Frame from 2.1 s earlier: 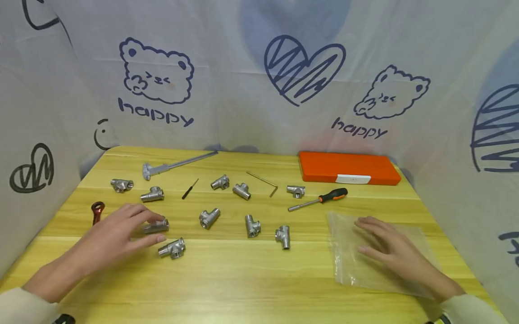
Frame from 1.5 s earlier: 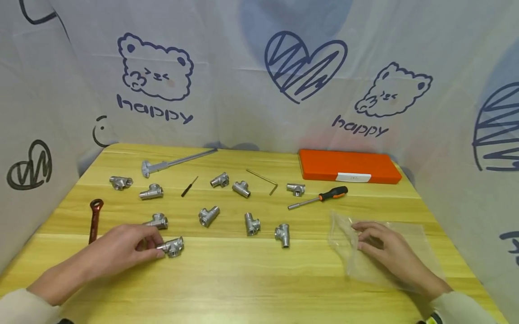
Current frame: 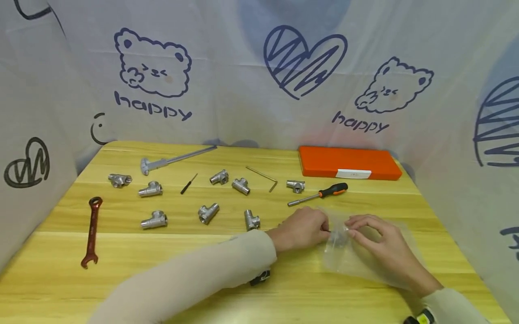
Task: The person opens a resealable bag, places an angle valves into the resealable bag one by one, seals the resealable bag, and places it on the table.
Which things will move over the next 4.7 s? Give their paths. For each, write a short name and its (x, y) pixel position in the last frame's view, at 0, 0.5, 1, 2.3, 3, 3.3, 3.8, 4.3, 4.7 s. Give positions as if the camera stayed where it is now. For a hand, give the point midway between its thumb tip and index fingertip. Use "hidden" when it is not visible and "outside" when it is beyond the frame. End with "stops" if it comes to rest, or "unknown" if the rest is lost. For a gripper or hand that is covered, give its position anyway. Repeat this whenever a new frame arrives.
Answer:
silver angle valve: (338, 237) (361, 243) (361, 243) (361, 243) hidden hidden hidden hidden hidden
silver angle valve: (284, 234) (284, 234) (286, 231) (334, 237) hidden hidden hidden hidden hidden
silver angle valve: (252, 221) (252, 221) (252, 221) (252, 221) (252, 221) (252, 219) (263, 226) (317, 228) (343, 231)
left hand: (324, 233) (312, 226) (286, 220) (327, 236) (275, 201) (248, 207) (253, 220) (303, 226) (330, 231)

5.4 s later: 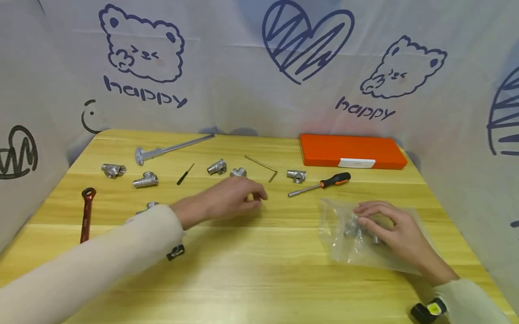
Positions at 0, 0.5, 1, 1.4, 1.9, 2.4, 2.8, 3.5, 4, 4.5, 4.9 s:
silver angle valve: (206, 204) (206, 203) (216, 203) (264, 220) (334, 229) (361, 236) hidden hidden hidden hidden hidden
silver angle valve: (150, 207) (150, 207) (150, 207) (150, 207) (150, 207) (150, 207) (150, 207) (150, 212) (164, 209) (273, 216) (335, 225)
left hand: (262, 200) (203, 197) (213, 202) (257, 217) (324, 226) (342, 224) (270, 204) (147, 210) (161, 211) (260, 217) (321, 223)

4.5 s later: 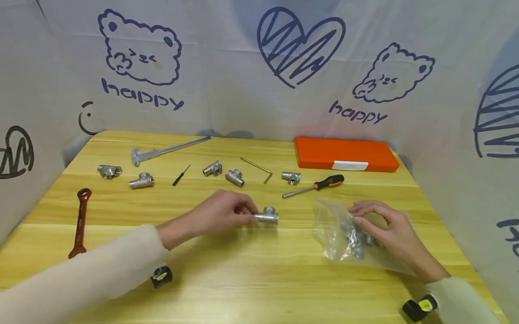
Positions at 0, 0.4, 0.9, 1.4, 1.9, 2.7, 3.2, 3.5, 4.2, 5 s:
silver angle valve: (267, 216) (328, 225) hidden hidden hidden hidden hidden hidden hidden hidden
silver angle valve: (234, 177) (234, 177) (234, 177) (234, 177) (236, 182) (309, 219) (343, 226) hidden hidden hidden
silver angle valve: (291, 177) (291, 177) (291, 177) (291, 177) (291, 177) (291, 177) (291, 177) (291, 177) (292, 177) (295, 195)
left hand: (255, 217) (315, 223) (337, 221) (254, 172) (230, 180) (296, 216) (332, 224) (320, 217) (284, 174) (285, 191)

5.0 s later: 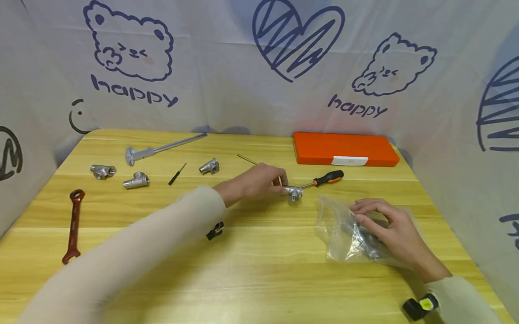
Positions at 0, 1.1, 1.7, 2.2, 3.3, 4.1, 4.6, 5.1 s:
silver angle valve: (209, 167) (209, 167) (211, 167) (211, 167) (336, 236) hidden hidden hidden
left hand: (284, 189) (317, 216) (217, 163) (208, 168) (322, 230) (348, 229) (255, 207) (144, 174)

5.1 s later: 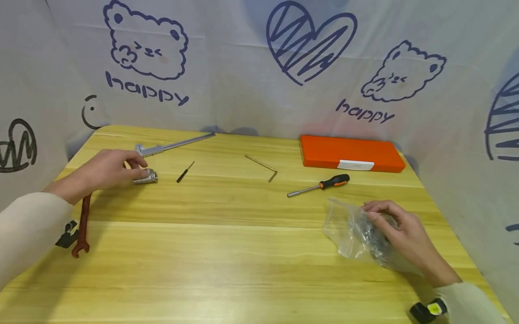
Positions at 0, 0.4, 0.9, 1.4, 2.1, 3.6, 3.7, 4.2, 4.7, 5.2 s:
silver angle valve: (147, 177) (146, 177) (188, 176) (276, 202) (353, 230) hidden hidden hidden hidden hidden
silver angle valve: (114, 166) (114, 166) (114, 166) (114, 166) (114, 166) (113, 166) (113, 165) (113, 163) (179, 170) (285, 207)
left hand: (153, 171) (144, 179) (185, 180) (267, 204) (341, 230) (107, 162) (108, 163) (110, 163) (177, 170) (274, 203)

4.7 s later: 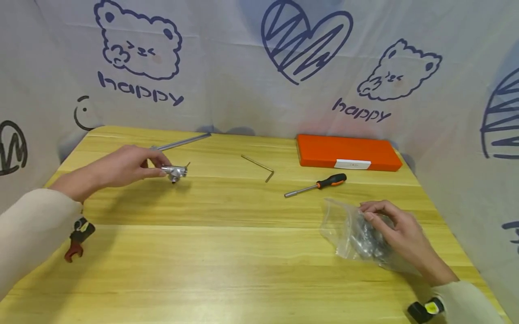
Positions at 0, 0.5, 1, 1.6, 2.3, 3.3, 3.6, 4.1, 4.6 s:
clear resealable plastic bag: (371, 235) (371, 235) (376, 236) (373, 234) (365, 235) (300, 224) (286, 227) (288, 230) (288, 232)
silver angle valve: (174, 172) (282, 208) (343, 222) hidden hidden hidden hidden hidden hidden
left hand: (172, 171) (271, 204) (332, 219) (326, 224) (341, 260) (258, 195) (244, 198) (239, 202) (250, 198)
right hand: (357, 212) (359, 212) (357, 211) (351, 207) (323, 201) (348, 181) (344, 191) (346, 198) (346, 202)

